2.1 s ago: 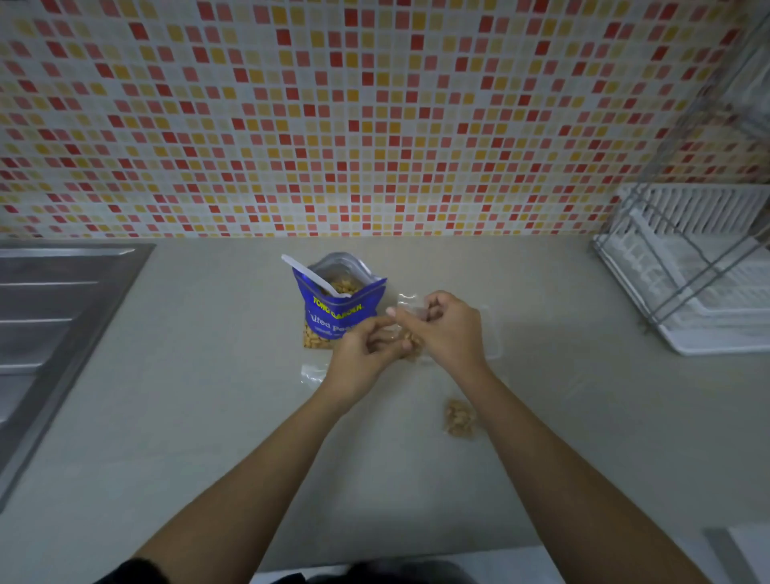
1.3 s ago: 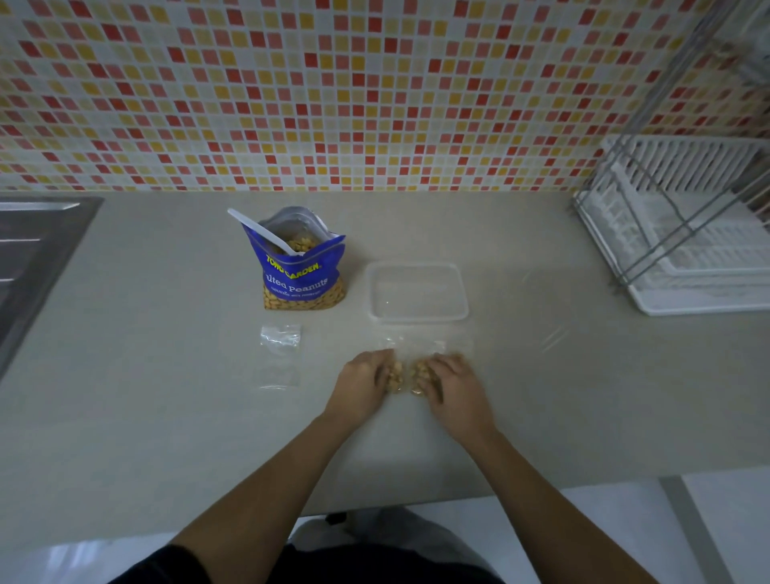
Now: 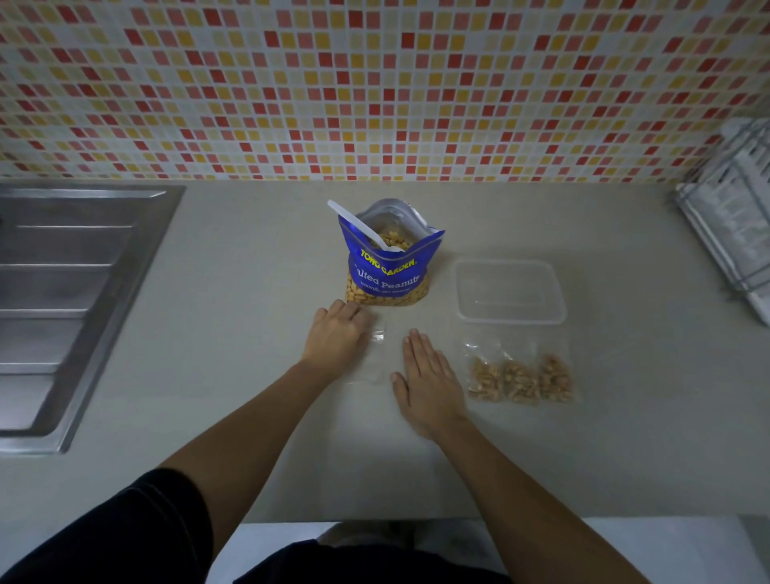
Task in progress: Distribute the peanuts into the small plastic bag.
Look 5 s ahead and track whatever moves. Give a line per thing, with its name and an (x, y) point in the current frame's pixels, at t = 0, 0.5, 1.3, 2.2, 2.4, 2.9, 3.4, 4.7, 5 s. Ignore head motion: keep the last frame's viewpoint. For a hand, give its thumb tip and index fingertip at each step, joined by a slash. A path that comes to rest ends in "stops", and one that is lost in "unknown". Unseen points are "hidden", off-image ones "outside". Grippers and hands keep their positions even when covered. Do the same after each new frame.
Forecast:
white plastic spoon: (360, 225) (360, 225) (360, 225) (360, 225) (360, 225) (389, 219) (372, 216) (370, 221) (349, 213)
small clear zip bag: (371, 344) (370, 346) (406, 239) (411, 207) (418, 207) (436, 215) (436, 224) (446, 211) (436, 216)
left hand: (361, 341)/(355, 341) (357, 333)/(362, 325) (370, 223)/(384, 217) (389, 201)/(374, 159) (392, 199)/(379, 163) (377, 191)/(379, 200) (369, 180)/(365, 190) (329, 197)/(340, 207) (303, 183)/(314, 191)
right hand: (398, 376)/(409, 350) (396, 371)/(407, 336) (420, 252)/(435, 223) (388, 238)/(408, 172) (395, 229)/(407, 185) (409, 225)/(426, 201) (411, 241)/(427, 220) (421, 225)/(438, 198) (410, 236)/(431, 199)

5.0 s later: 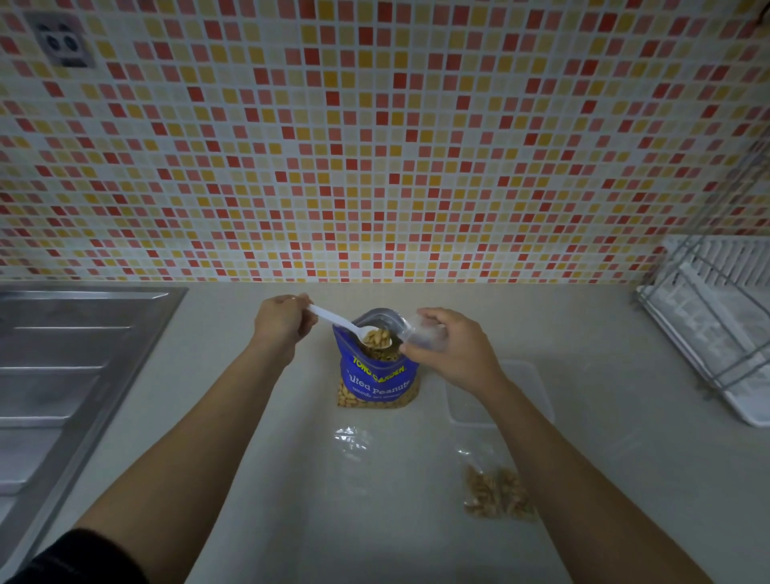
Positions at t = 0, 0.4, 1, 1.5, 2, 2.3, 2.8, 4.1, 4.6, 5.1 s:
white plastic spoon: (343, 323) (364, 283) (382, 331) (369, 335) (366, 337) (367, 335) (339, 310) (350, 337) stops
small clear zip bag: (422, 332) (399, 321) (426, 335) (430, 337) (431, 339) (432, 338) (420, 336) (429, 369) (431, 406) (447, 482)
left hand: (301, 295)/(311, 302) (347, 243)/(352, 257) (377, 307)/(378, 313) (342, 302)/(343, 323) (342, 310)/(353, 326) (331, 310)/(344, 321) (297, 285)/(307, 292) (340, 306)/(318, 286) (420, 423)/(423, 418) (432, 497)/(438, 475)
right hand: (400, 347)/(418, 311) (377, 331)/(396, 303) (404, 342)/(418, 321) (406, 343)/(419, 325) (410, 342)/(422, 325) (410, 345)/(421, 327) (400, 347)/(418, 315) (413, 334)/(437, 342) (426, 380)/(431, 381) (456, 453)/(460, 450)

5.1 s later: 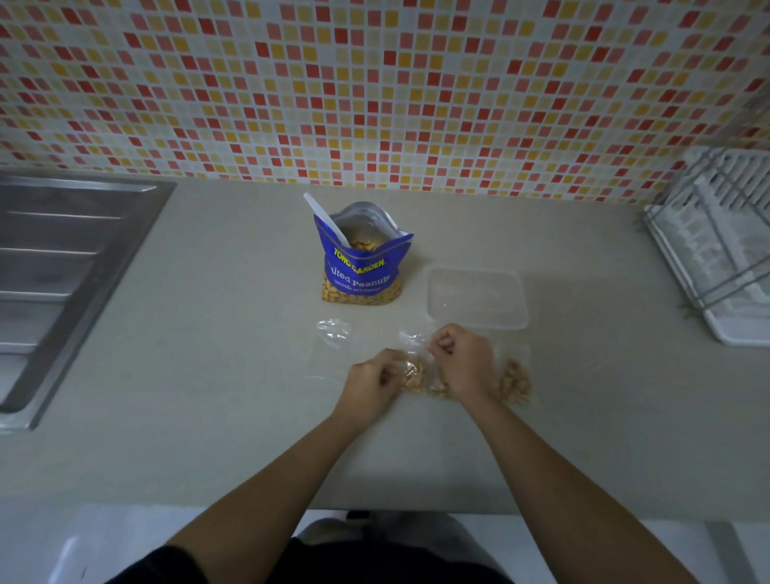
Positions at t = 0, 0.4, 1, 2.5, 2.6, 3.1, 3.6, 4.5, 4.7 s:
white plastic spoon: (327, 220) (327, 220) (327, 220) hidden hidden (337, 227) (337, 225) (347, 232) (343, 229)
small clear zip bag: (331, 347) (331, 347) (335, 335) (379, 220) (379, 219) (393, 209) (394, 224) stops
left hand: (401, 379)/(409, 361) (364, 355)/(368, 340) (321, 329)/(332, 321) (352, 214)/(359, 220) (354, 215)/(361, 221) (332, 196)/(326, 201) (331, 190)/(331, 205) (330, 200)/(334, 222) (321, 196)/(327, 214)
right hand: (428, 345)/(433, 343) (413, 338)/(410, 330) (342, 347)/(354, 325) (358, 251)/(384, 189) (352, 249)/(376, 190) (373, 226)/(389, 204) (380, 239)/(386, 232) stops

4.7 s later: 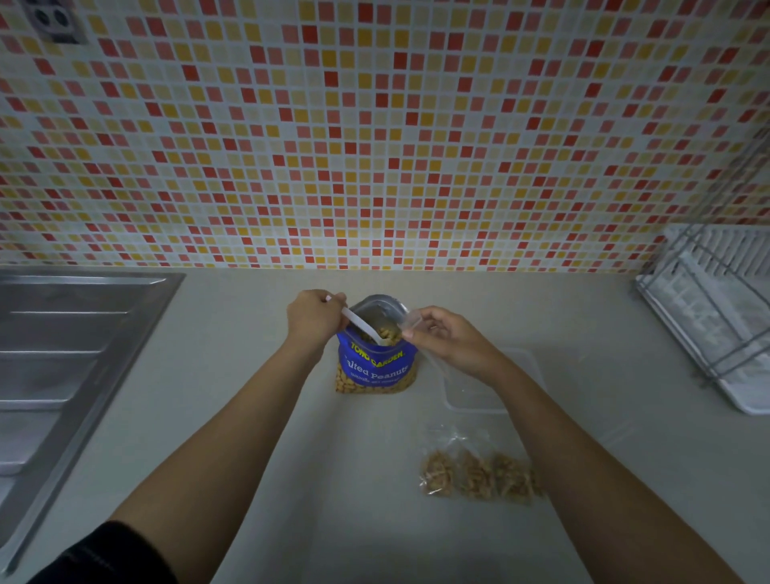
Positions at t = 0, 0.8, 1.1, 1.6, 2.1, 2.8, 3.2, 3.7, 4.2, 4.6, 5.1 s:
white plastic spoon: (360, 321) (342, 275) (368, 243) (378, 318) (366, 321) (362, 315) (342, 282) (350, 279) (350, 313) stops
small clear zip bag: (420, 324) (405, 312) (402, 293) (426, 321) (427, 322) (432, 317) (414, 318) (416, 310) (415, 348) (397, 429) (402, 464)
left hand: (338, 292)/(344, 308) (306, 239)/(315, 247) (348, 200)/(350, 217) (375, 289)/(372, 300) (339, 285)/(341, 309) (323, 287)/(333, 299) (301, 247)/(311, 254) (320, 235)/(331, 249) (380, 357)/(381, 342) (386, 444)/(388, 429) (385, 465)/(384, 446)
right hand: (402, 334)/(403, 325) (383, 326)/(399, 290) (381, 299)/(400, 277) (409, 327)/(421, 310) (408, 328)/(419, 313) (412, 325)/(425, 304) (391, 326)/(409, 295) (397, 314)/(416, 297) (400, 326)/(427, 326) (411, 404)/(411, 401) (412, 428)/(415, 417)

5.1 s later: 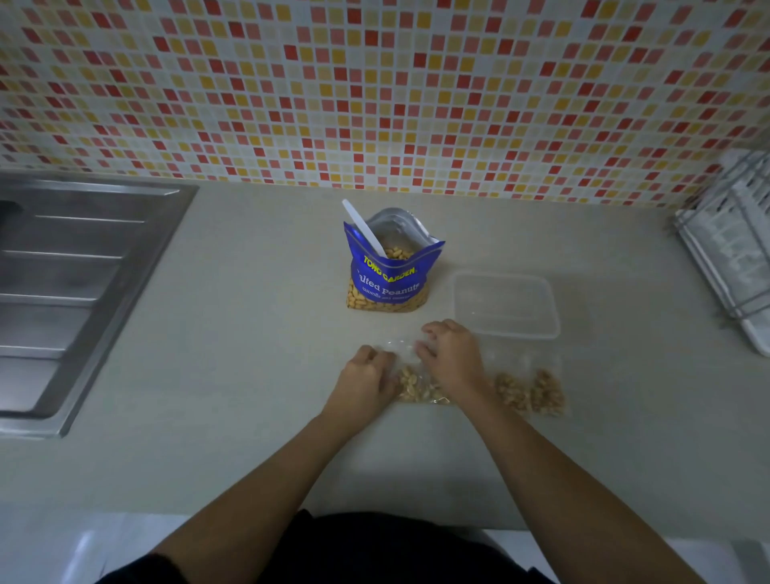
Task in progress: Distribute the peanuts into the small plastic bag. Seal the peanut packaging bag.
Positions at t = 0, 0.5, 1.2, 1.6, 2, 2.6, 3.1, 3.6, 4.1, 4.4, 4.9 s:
blue peanut pouch: (391, 265) (391, 265) (391, 265) (390, 265) (389, 265) (378, 275) (381, 280) (381, 277) stops
white plastic spoon: (365, 229) (369, 231) (314, 291) (319, 292) (317, 299) stops
left hand: (391, 373)/(391, 358) (364, 204)/(355, 213) (315, 318)/(316, 322) (319, 333)/(315, 334) (358, 251)/(359, 219) (332, 249)/(335, 243) (409, 248)/(406, 246) (379, 241)/(374, 239) (328, 239)/(327, 240) (344, 254)/(340, 226) (392, 355)/(389, 344)
right hand: (420, 343)/(423, 334) (442, 257)/(443, 236) (444, 250)/(441, 242) (438, 254)/(437, 239) (422, 261)/(423, 242) (427, 257)/(425, 257) (428, 258)/(427, 258) (425, 254)/(422, 252) (426, 253)/(424, 252) (430, 260)/(438, 240) (422, 353)/(418, 345)

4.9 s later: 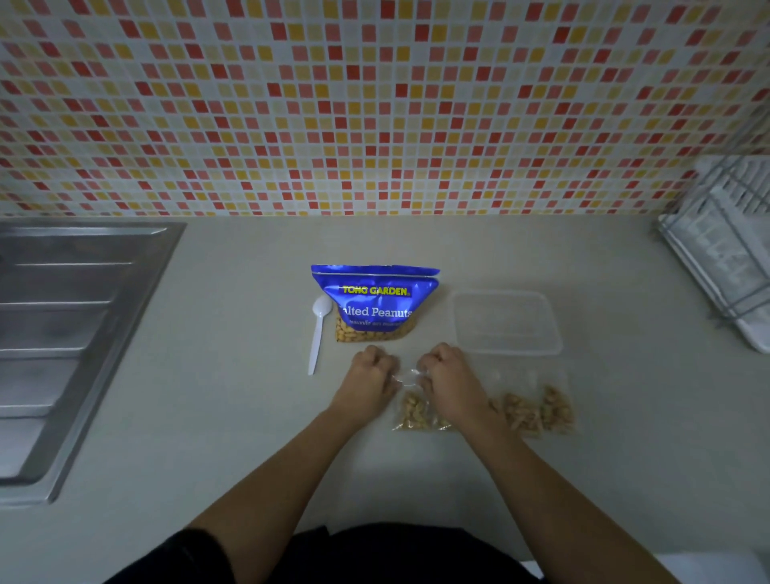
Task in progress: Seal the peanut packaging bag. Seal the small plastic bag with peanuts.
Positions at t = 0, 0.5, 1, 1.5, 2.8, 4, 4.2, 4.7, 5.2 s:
small clear zip bag: (493, 408) (493, 408) (493, 408) (493, 408) hidden hidden hidden (485, 405) (476, 407)
small clear zip bag: (444, 421) (444, 421) (444, 421) (444, 421) (456, 410) (410, 400) (402, 413) (396, 407) (396, 407)
small clear zip bag: (413, 401) (405, 391) (400, 398) (371, 396) (355, 408) stops
left hand: (396, 383)/(392, 372) (402, 367)/(404, 365) (376, 369)/(375, 369) (372, 396)/(358, 364) (434, 382)/(435, 373) (391, 394)/(390, 386) (383, 401)/(379, 397) (465, 386)/(456, 379) (457, 392)/(460, 380)
right hand: (426, 379)/(422, 371) (408, 369)/(407, 367) (410, 370)/(408, 372) (385, 373)/(386, 373) (457, 385)/(456, 383) (422, 377)/(425, 376) (427, 383)/(427, 370) (497, 392)/(505, 382) (483, 384)/(481, 383)

